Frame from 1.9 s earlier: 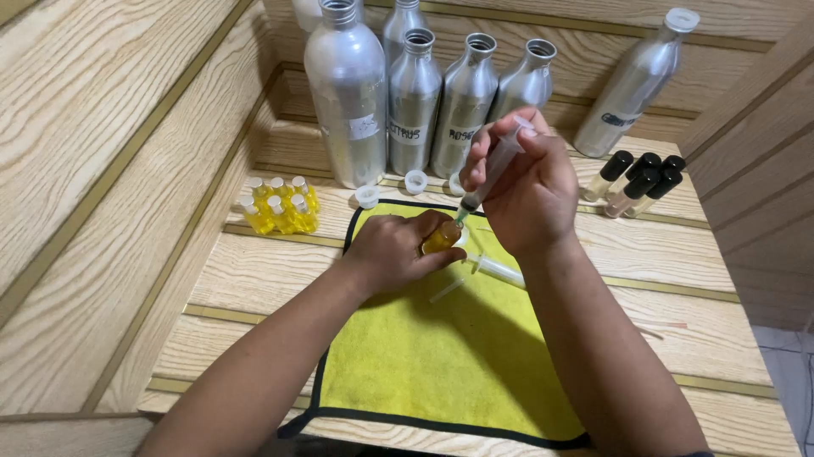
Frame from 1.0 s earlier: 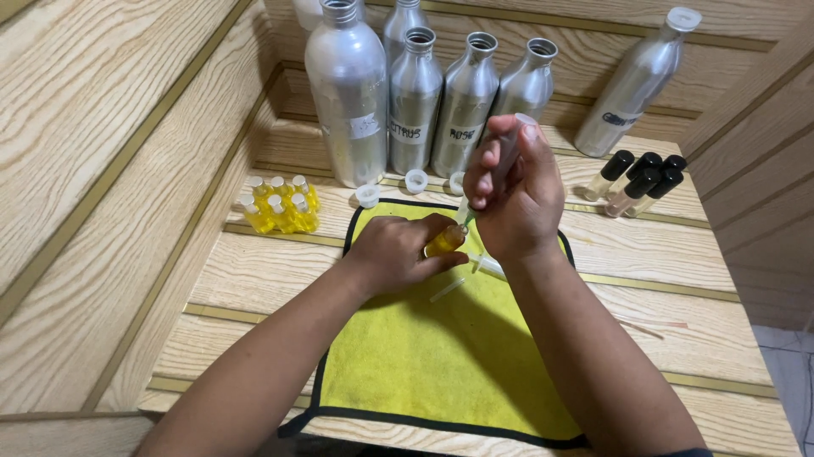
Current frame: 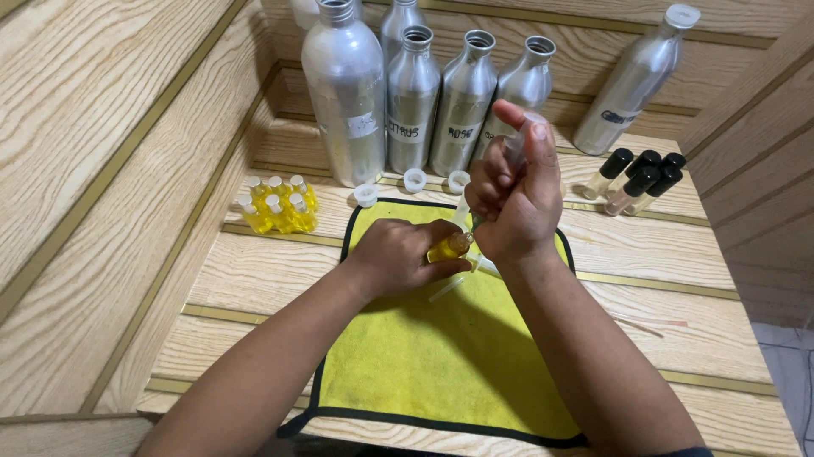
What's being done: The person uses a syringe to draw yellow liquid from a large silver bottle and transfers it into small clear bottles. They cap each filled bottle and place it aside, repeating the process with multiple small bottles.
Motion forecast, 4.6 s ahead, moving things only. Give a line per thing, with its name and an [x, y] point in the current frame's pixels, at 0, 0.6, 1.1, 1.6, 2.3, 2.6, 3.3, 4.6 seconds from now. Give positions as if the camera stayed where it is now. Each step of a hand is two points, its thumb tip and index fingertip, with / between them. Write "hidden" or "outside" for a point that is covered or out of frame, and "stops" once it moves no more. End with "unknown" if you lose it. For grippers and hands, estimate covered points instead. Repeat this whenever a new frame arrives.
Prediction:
syringe with green needle hub: [509, 160] [499, 163] [515, 160] [519, 159] [528, 156] [565, 156] [564, 161] [557, 165]
right hand: [539, 130]/[501, 108] [522, 129]/[490, 132] [547, 123]/[511, 98] [553, 121]/[521, 90] [569, 120]/[534, 82] [642, 121]/[564, 91] [613, 125]/[569, 104] [607, 122]/[585, 111]

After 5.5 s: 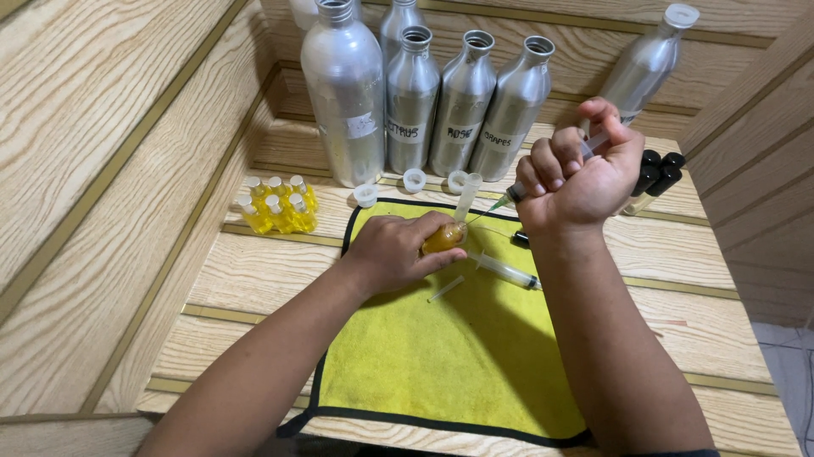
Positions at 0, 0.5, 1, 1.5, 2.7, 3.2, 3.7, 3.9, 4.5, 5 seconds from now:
syringe with green needle hub: [557, 165] [557, 165] [574, 153] [552, 156] [498, 256] [489, 258] stops
black spray nozzle top: [520, 239] [520, 239] [520, 239] [520, 239] hidden hidden hidden hidden [470, 253] [472, 249]
left hand: [460, 259]/[454, 222] [460, 255]/[450, 228] [460, 251]/[448, 223] [450, 251]/[440, 226] [446, 258]/[442, 239] [444, 253]/[441, 238] [446, 257]/[446, 234] stops
right hand: [606, 121]/[586, 117] [612, 120]/[592, 111] [635, 102]/[605, 101] [547, 120]/[547, 115] [509, 245]/[508, 246] [505, 247]/[498, 240] [498, 257]/[486, 247] [500, 255]/[486, 245] [473, 260]/[470, 245] [478, 254]/[475, 239]

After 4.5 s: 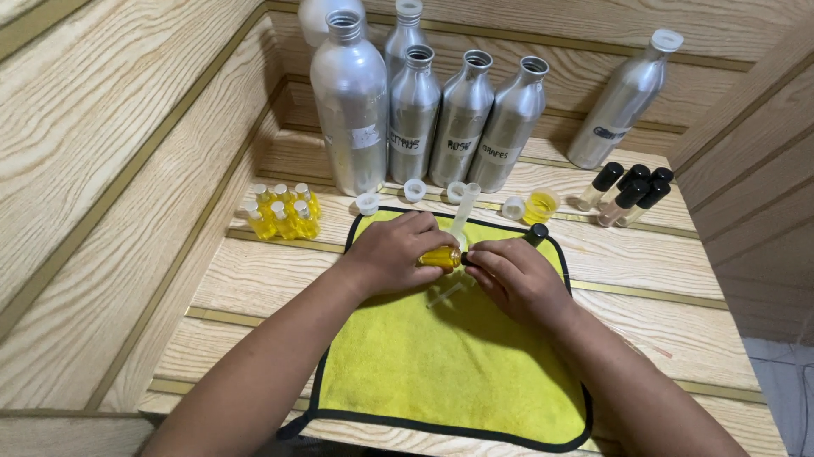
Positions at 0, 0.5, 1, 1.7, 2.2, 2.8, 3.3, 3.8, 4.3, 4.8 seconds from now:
small clear bottle of yellow liquid: [438, 256] [435, 254] [435, 253] [436, 255] [438, 258] [439, 258] [438, 260] [443, 265] [463, 269] [466, 272]
black spray nozzle top: [467, 259] [469, 256] [471, 256] [472, 259] [472, 261] [472, 257] [471, 261] [476, 255] [481, 248] [486, 248]
left hand: [444, 270]/[450, 244] [443, 268]/[446, 241] [441, 268]/[444, 241] [444, 270]/[446, 244] [447, 273]/[449, 247] [449, 273]/[448, 247] [447, 272]/[442, 250] [457, 276]/[451, 256] [461, 287]/[454, 262] [461, 294]/[454, 267]
right hand: [470, 267]/[467, 252] [475, 261]/[472, 247] [471, 266]/[474, 237] [469, 267]/[474, 246] [471, 268]/[477, 253] [470, 269]/[471, 241] [468, 265]/[469, 251] [475, 267]/[472, 242] [481, 260]/[481, 250] [478, 256]/[475, 241]

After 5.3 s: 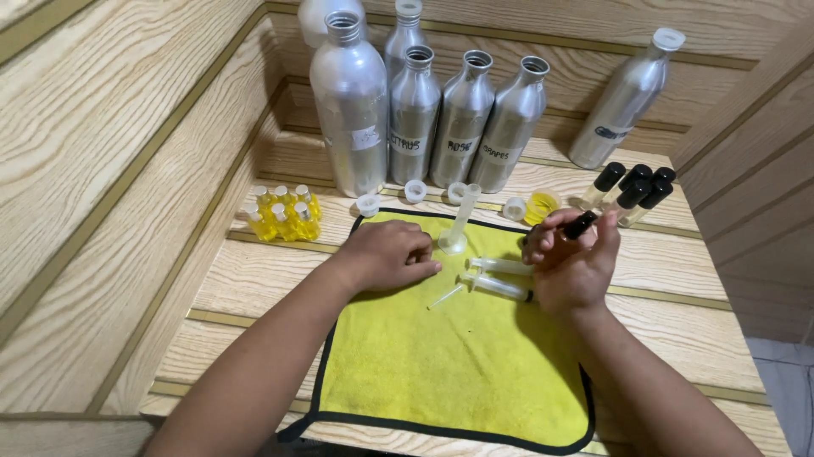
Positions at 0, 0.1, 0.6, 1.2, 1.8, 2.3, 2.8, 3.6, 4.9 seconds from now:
small clear bottle of yellow liquid: [551, 246] [560, 250] [561, 255] [559, 253] [559, 257] [557, 253] [538, 246] [536, 253] [537, 260]
black spray nozzle top: [577, 226] [587, 229] [578, 234] [575, 233] [573, 239] [573, 233] [565, 230] [566, 227] [555, 240]
right hand: [622, 216]/[552, 223] [626, 214]/[556, 225] [602, 211]/[554, 229] [599, 212]/[557, 226] [589, 215]/[557, 230] [596, 213]/[554, 227] [594, 213]/[542, 229] [602, 213]/[542, 221] [577, 222]/[527, 230]

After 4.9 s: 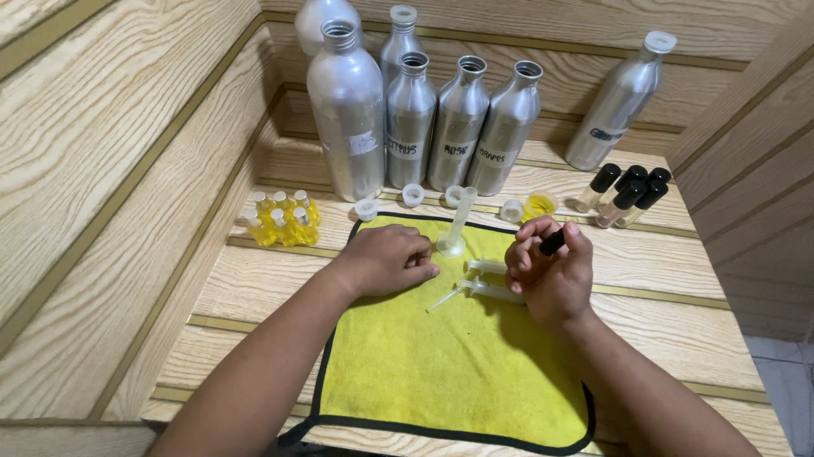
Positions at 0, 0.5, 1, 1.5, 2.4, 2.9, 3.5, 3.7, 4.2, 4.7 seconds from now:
small clear bottle of yellow liquid: [534, 263] [535, 267] [536, 261] [524, 253] [478, 257] [477, 262] [418, 243] [421, 250] [424, 252] [427, 254]
black spray nozzle top: [552, 242] [549, 248] [554, 240] [544, 223] [457, 238] [455, 248] [433, 230] [442, 241] [446, 246] [450, 250]
black bottle cap: [532, 237] [532, 237] [532, 237] [532, 237] [532, 237] [532, 237] [535, 236] [531, 239] [532, 237] [483, 246]
left hand: [432, 273]/[415, 276] [433, 274]/[415, 276] [431, 275]/[415, 274] [433, 270]/[418, 275] [457, 272]/[443, 244] [460, 267]/[454, 238] [430, 248]/[436, 230] [438, 253]/[444, 238] [445, 263]/[445, 238] [446, 265]/[448, 242]
right hand: [573, 225]/[524, 233] [564, 225]/[524, 235] [575, 222]/[528, 234] [580, 222]/[527, 213] [475, 275]/[489, 215] [465, 278]/[483, 216] [524, 245]/[529, 221] [525, 249]/[526, 226] [530, 250]/[537, 217] [489, 257]/[487, 235]

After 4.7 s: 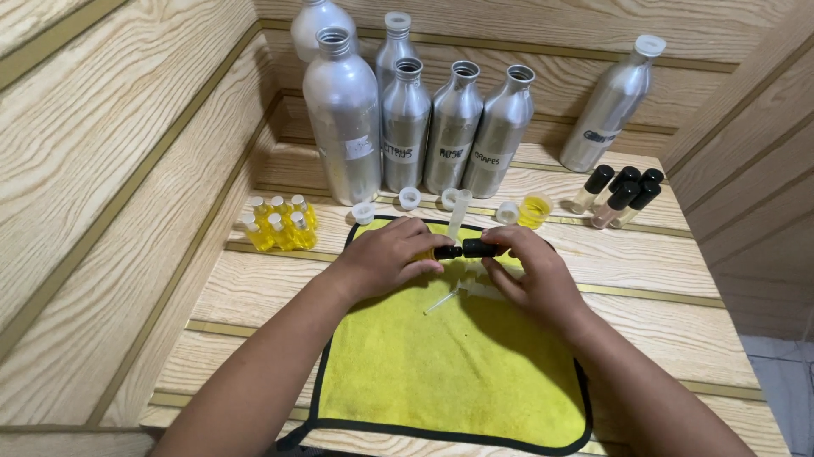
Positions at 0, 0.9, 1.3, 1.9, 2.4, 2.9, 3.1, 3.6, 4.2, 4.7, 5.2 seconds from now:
small clear bottle of yellow liquid: [424, 256] [428, 257] [428, 258] [429, 260] [430, 264] [435, 265] [436, 267] [420, 276] [325, 203] [315, 203] [314, 202]
black bottle cap: [480, 248] [469, 257] [469, 256] [468, 257] [466, 260] [466, 263] [467, 264] [444, 272] [331, 188] [320, 189] [319, 188]
left hand: [443, 267]/[444, 244] [436, 270]/[446, 241] [436, 270]/[448, 245] [435, 271]/[449, 247] [435, 272]/[450, 252] [440, 280]/[450, 262] [443, 280]/[451, 264] [436, 285]/[445, 251] [352, 208]/[337, 182] [335, 210]/[332, 182] [345, 200]/[326, 165]
right hand: [485, 259]/[483, 237] [479, 265]/[475, 244] [481, 264]/[474, 243] [480, 265]/[476, 250] [478, 270]/[475, 254] [478, 271]/[474, 253] [478, 272]/[474, 252] [471, 283]/[469, 260] [485, 271]/[484, 246] [609, 196]/[603, 195] [631, 202]/[660, 175]

